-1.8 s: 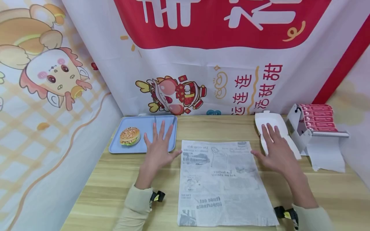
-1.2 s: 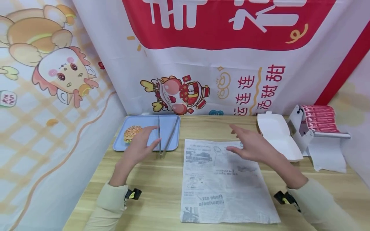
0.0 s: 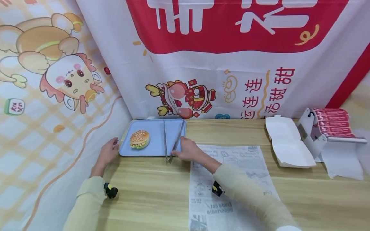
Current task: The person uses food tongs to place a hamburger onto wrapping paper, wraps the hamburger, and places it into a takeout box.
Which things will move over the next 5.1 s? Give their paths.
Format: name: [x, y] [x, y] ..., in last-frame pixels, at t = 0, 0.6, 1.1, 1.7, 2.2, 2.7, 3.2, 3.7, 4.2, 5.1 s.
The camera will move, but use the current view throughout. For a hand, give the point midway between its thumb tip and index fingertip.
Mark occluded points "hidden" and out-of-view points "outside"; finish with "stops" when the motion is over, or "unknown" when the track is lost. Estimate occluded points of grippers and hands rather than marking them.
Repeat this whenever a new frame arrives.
metal food tongs: [171, 141] [171, 133] [172, 134] [158, 132] [152, 138] [148, 139] [150, 139] [158, 136] [174, 136] [210, 145]
sesame seed hamburger: [139, 139] [139, 139] [139, 139] [139, 139] [139, 139] [139, 139] [141, 138] [148, 133] [161, 133] [194, 141]
right hand: [173, 146] [168, 139] [173, 137] [166, 140] [163, 145] [158, 148] [160, 147] [169, 143] [184, 144] [219, 153]

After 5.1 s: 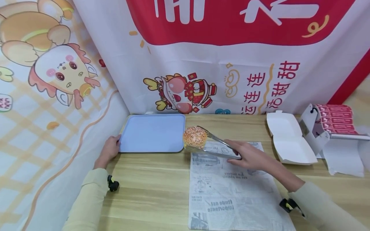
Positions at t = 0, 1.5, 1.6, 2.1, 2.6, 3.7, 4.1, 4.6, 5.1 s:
metal food tongs: [215, 146] [251, 178] [251, 178] [257, 179] [264, 163] [208, 146] [191, 135] [172, 130] [166, 127]
sesame seed hamburger: [195, 138] [230, 169] stops
right hand: [220, 151] [260, 183] [260, 183] [265, 181] [269, 172] [216, 153] [200, 142] [180, 137] [166, 132]

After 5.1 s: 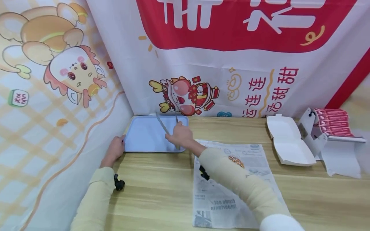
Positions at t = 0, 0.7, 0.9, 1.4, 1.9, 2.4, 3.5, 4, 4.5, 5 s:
metal food tongs: [171, 127] [169, 133] [169, 133] [170, 136] stops
newsprint-pattern wrapping paper: [236, 183] [236, 183] [236, 183] [236, 183] [236, 181] [234, 180] [230, 179] [224, 182] stops
left hand: [122, 138] [122, 138] [122, 138] [164, 145] [212, 166] [203, 160] [196, 165] [194, 164] [222, 156] [223, 160]
right hand: [170, 132] [167, 138] [167, 134] [191, 127] [240, 144] [242, 158] [222, 145] [222, 146] [223, 145] [248, 182]

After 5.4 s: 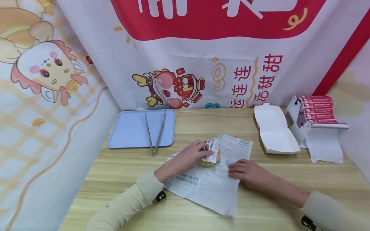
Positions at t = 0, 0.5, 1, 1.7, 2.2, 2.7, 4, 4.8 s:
newsprint-pattern wrapping paper: [209, 173] [204, 163] [201, 159] [204, 157] [206, 159] [208, 158] [209, 163] [222, 171]
left hand: [207, 155] [204, 155] [192, 159] [191, 162] [191, 163] [188, 163] [206, 156] [205, 150]
right hand: [228, 174] [217, 155] [214, 149] [222, 153] [229, 157] [223, 152] [210, 159] [217, 152]

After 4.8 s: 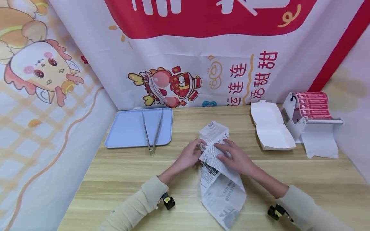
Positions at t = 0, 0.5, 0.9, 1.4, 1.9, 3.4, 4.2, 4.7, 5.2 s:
newsprint-pattern wrapping paper: [218, 169] [220, 171] [218, 171] [223, 167] [216, 161] [205, 156] [205, 157] [204, 159] [203, 161]
left hand: [201, 148] [200, 149] [203, 154] [206, 150] [199, 145] [191, 132] [195, 131] [195, 136] [192, 140]
right hand: [214, 150] [210, 152] [207, 154] [221, 137] [214, 137] [207, 133] [207, 133] [208, 134] [209, 135]

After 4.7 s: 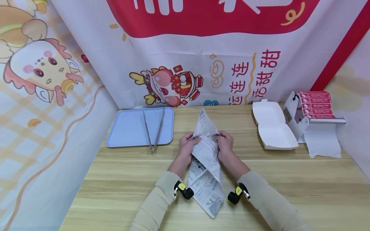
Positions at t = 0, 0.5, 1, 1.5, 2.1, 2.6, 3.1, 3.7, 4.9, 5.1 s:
newsprint-pattern wrapping paper: [206, 159] [205, 160] [206, 164] [204, 164] [205, 167] [206, 168] [208, 171] [208, 171] [209, 165] [210, 163]
left hand: [197, 136] [194, 139] [191, 138] [200, 135] [210, 144] [211, 145] [212, 151] [208, 157] [198, 168] [199, 173]
right hand: [210, 134] [211, 134] [212, 142] [212, 143] [216, 139] [217, 138] [215, 169] [210, 167] [212, 162] [212, 163]

